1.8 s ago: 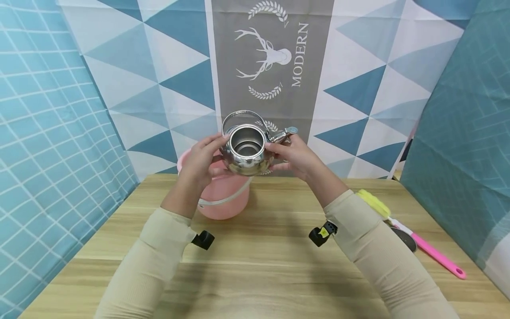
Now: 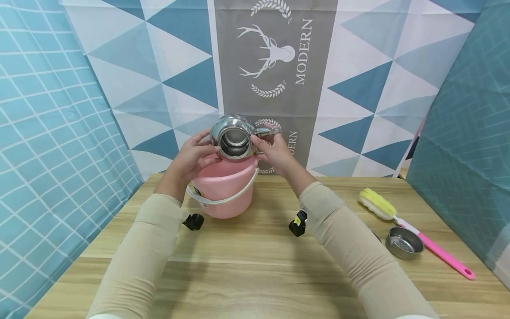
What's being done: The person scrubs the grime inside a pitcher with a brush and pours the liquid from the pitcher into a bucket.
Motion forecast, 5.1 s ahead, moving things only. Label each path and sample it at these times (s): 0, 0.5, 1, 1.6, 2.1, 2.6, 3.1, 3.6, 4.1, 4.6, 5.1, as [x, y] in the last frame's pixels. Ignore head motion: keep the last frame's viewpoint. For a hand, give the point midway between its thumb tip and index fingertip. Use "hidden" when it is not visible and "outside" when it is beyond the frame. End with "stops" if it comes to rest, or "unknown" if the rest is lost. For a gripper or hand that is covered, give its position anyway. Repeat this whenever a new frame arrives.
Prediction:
stainless steel teapot-style pitcher: [234, 137] [232, 135] [228, 135] [228, 132] [227, 129] [226, 128] [225, 126] [224, 124] [224, 122] [222, 120] [220, 117]
left hand: [210, 137] [204, 126] [201, 126] [201, 125] [199, 124] [199, 123] [198, 121] [198, 120] [195, 119] [194, 119] [191, 119]
right hand: [253, 129] [251, 129] [247, 131] [247, 130] [245, 129] [245, 128] [246, 127] [245, 127] [244, 125] stops

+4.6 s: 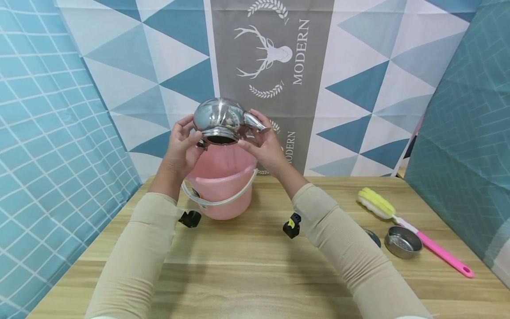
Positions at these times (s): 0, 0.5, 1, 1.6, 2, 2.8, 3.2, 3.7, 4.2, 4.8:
stainless steel teapot-style pitcher: [220, 121] [217, 118] [217, 116] [215, 117] [214, 119] [216, 122] [220, 124] [224, 133] [228, 136] [244, 144]
left hand: [192, 120] [189, 121] [188, 122] [186, 123] [185, 124] [186, 128] [191, 127] [196, 129] [199, 128] [216, 132]
right hand: [240, 126] [238, 124] [238, 123] [237, 125] [235, 127] [235, 130] [237, 129] [239, 130] [243, 129] [262, 133]

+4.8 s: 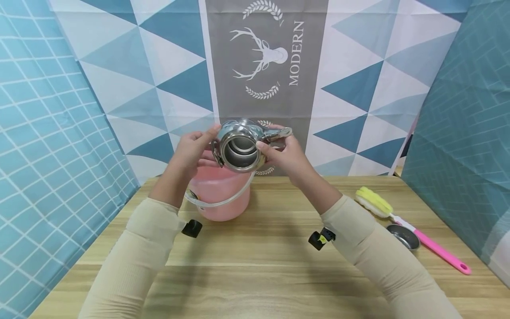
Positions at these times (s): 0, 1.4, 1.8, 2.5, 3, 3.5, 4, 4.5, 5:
stainless steel teapot-style pitcher: [241, 145] [287, 192] [289, 203] [290, 218] stops
left hand: [212, 134] [263, 176] [268, 185] [263, 190] [267, 204] stops
right hand: [258, 134] [308, 180] [310, 192] [306, 205] [305, 207] [304, 209] [305, 209] [305, 210] [306, 213]

